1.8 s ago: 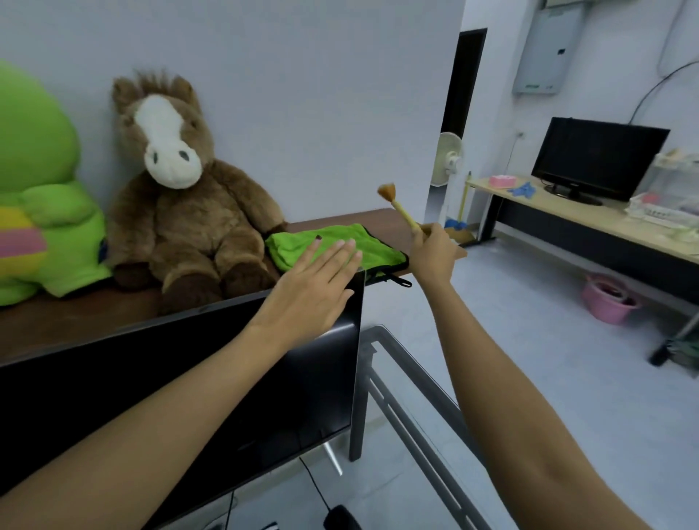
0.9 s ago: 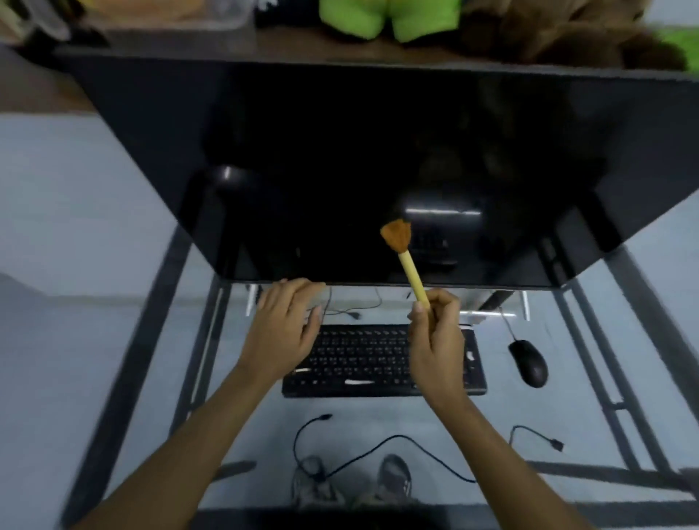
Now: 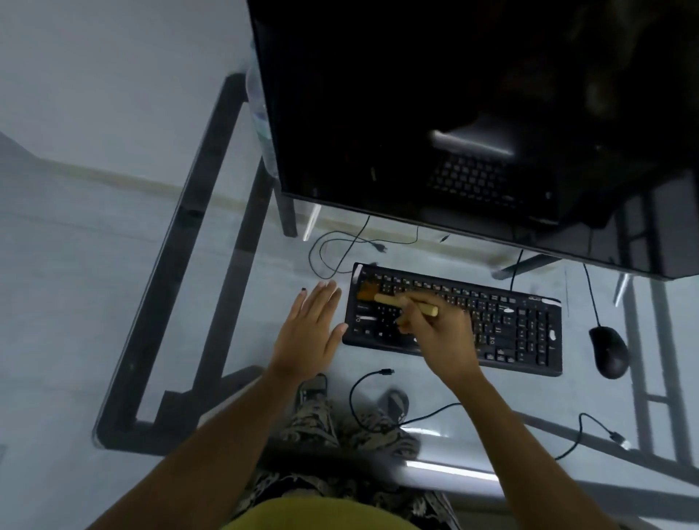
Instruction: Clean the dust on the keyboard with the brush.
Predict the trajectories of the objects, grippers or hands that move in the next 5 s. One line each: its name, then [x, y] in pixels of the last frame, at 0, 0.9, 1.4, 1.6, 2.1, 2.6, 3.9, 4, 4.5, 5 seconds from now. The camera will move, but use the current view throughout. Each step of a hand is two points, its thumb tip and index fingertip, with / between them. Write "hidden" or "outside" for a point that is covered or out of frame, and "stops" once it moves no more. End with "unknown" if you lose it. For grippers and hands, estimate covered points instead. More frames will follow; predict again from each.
small wooden-handled brush: [398, 302] [405, 292] [436, 283] [374, 317] [365, 320] [384, 347] [430, 284] [413, 290] [441, 300] [486, 301]
left hand: [344, 321]/[337, 292] [343, 323]/[343, 293] [337, 321]/[343, 294] [329, 321]/[335, 291] [317, 321]/[320, 285] [333, 317]/[324, 288] [342, 323]/[326, 287] [342, 323]/[326, 287] [343, 322]/[329, 287] [401, 327]/[402, 296]
right hand: [404, 301]/[399, 295] [419, 290]/[409, 283] [442, 282]/[437, 274] [379, 315]/[369, 304] [362, 319]/[355, 314] [392, 348]/[382, 344] [438, 286]/[430, 278] [427, 289]/[418, 282] [454, 299]/[442, 302] [496, 289]/[475, 299]

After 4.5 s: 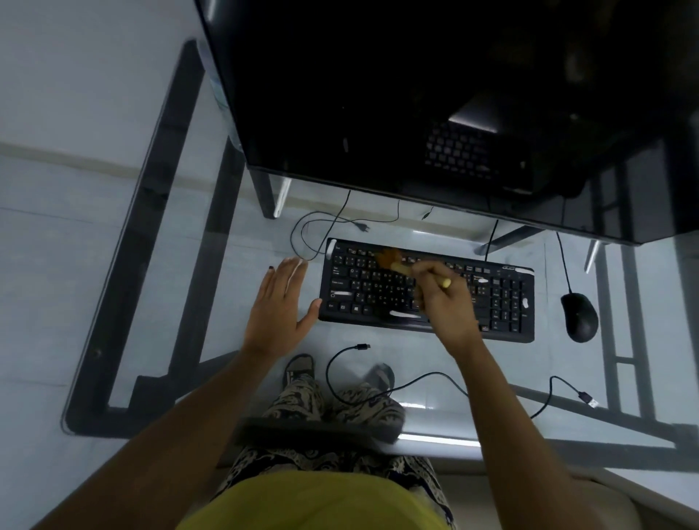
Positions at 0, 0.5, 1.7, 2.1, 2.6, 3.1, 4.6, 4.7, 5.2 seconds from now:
small wooden-handled brush: [413, 271] [457, 270] [481, 297] [490, 308] [514, 323] [538, 338] [596, 356] [556, 367] [587, 344]
left hand: [317, 298]/[303, 263] [376, 301]/[376, 269] [409, 297]/[390, 266] [426, 304]/[406, 275] [432, 306]/[415, 280] [455, 331]/[443, 301] [456, 345]/[445, 317] stops
right hand: [425, 269]/[414, 273] [467, 257]/[447, 269] [486, 303]/[468, 305] [492, 305]/[478, 315] [520, 337]/[501, 338] [547, 340]/[526, 344] [603, 357]/[576, 358] [567, 372]/[547, 370] [595, 346]/[571, 343]

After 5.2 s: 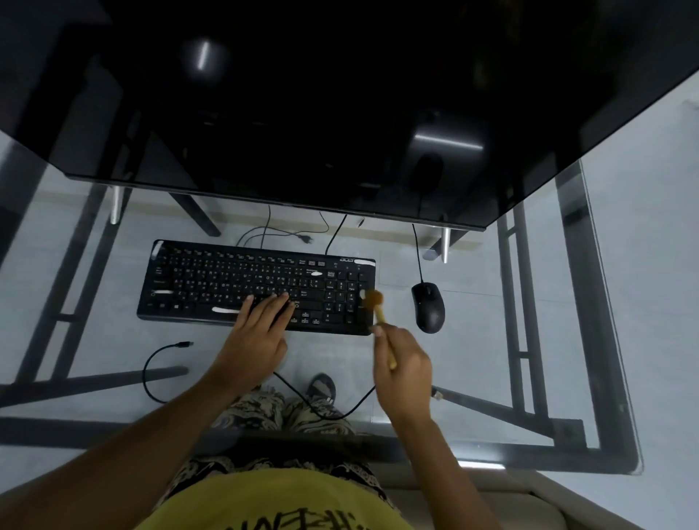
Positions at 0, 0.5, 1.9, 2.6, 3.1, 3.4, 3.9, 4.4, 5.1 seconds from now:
small wooden-handled brush: [382, 328] [341, 309] [340, 242] [304, 258] [309, 256] [295, 257] [224, 276] [202, 264] [244, 256]
left hand: [276, 336]/[281, 309] [281, 332]/[285, 309] [273, 337]/[281, 314] [263, 349]/[272, 323] [244, 352]/[254, 325] [180, 352]/[188, 325] [142, 349]/[156, 322] [122, 339]/[143, 316] [118, 332]/[140, 316]
right hand: [382, 329]/[374, 329] [341, 309]/[338, 317] [330, 245]/[331, 251] [299, 254]/[296, 262] [307, 254]/[305, 259] [289, 255]/[291, 257] [227, 275]/[222, 274] [204, 261]/[200, 260] [234, 249]/[238, 251]

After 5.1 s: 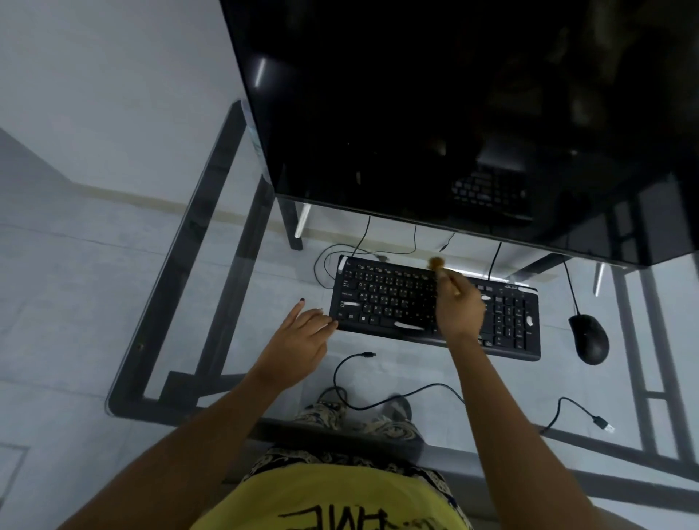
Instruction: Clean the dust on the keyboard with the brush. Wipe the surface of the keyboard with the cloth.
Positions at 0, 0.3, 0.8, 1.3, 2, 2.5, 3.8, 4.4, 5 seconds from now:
small wooden-handled brush: [446, 278] [431, 288] [386, 347] [478, 338] [519, 358] [684, 411] hidden hidden hidden
left hand: [321, 338]/[330, 324] [321, 338]/[331, 324] [323, 335]/[331, 323] [335, 325]/[343, 308] [403, 318]/[411, 302] [584, 352]/[591, 337] outside outside outside
right hand: [442, 271]/[434, 272] [438, 284]/[427, 288] [389, 334]/[376, 339] [478, 322]/[467, 333] [515, 345]/[505, 354] [656, 427]/[669, 410] outside outside unknown

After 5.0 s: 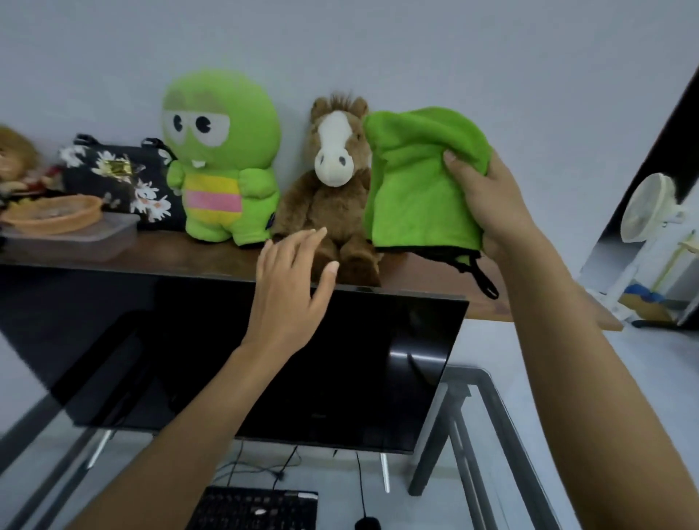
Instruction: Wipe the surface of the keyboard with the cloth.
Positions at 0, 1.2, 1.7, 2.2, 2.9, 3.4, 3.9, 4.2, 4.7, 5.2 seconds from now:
green cloth with black trim: [426, 186] [166, 496] [126, 523] [134, 497] [122, 511] [140, 511] [125, 516] [142, 507] [145, 506] outside
left hand: [332, 259]/[324, 230] [82, 526]/[102, 517] outside/[101, 523] outside/[102, 519] outside/[102, 524] outside/[103, 519] outside/[100, 527] outside/[105, 518] outside/[97, 522] outside/[97, 520]
right hand: [445, 154]/[446, 143] [124, 506]/[156, 479] outside/[107, 506] [108, 494]/[131, 468] [90, 504]/[110, 482] [114, 520]/[143, 468] [98, 522]/[114, 488] [123, 498]/[145, 470] [130, 498]/[149, 469] outside

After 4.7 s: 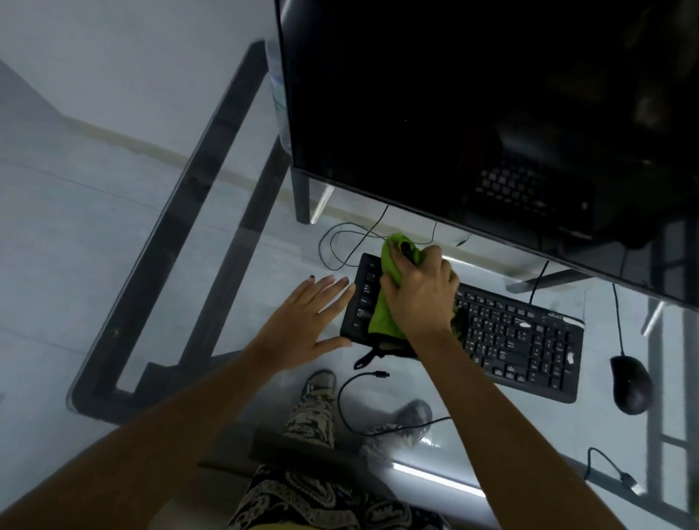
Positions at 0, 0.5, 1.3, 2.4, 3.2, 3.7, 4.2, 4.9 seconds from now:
green cloth with black trim: [408, 290] [429, 336] [440, 342] [430, 353] [402, 331] [422, 300] [408, 297] [498, 340]
left hand: [349, 336]/[349, 286] [350, 337]/[349, 285] [351, 337]/[350, 284] [353, 337]/[351, 285] [350, 332]/[341, 278] [369, 331]/[357, 267] stops
right hand: [387, 276]/[398, 248] [406, 352]/[391, 317] [417, 363]/[403, 333] [404, 373]/[394, 352] [377, 338]/[363, 319] [401, 284]/[403, 265] [390, 270]/[403, 254] [479, 330]/[493, 302]

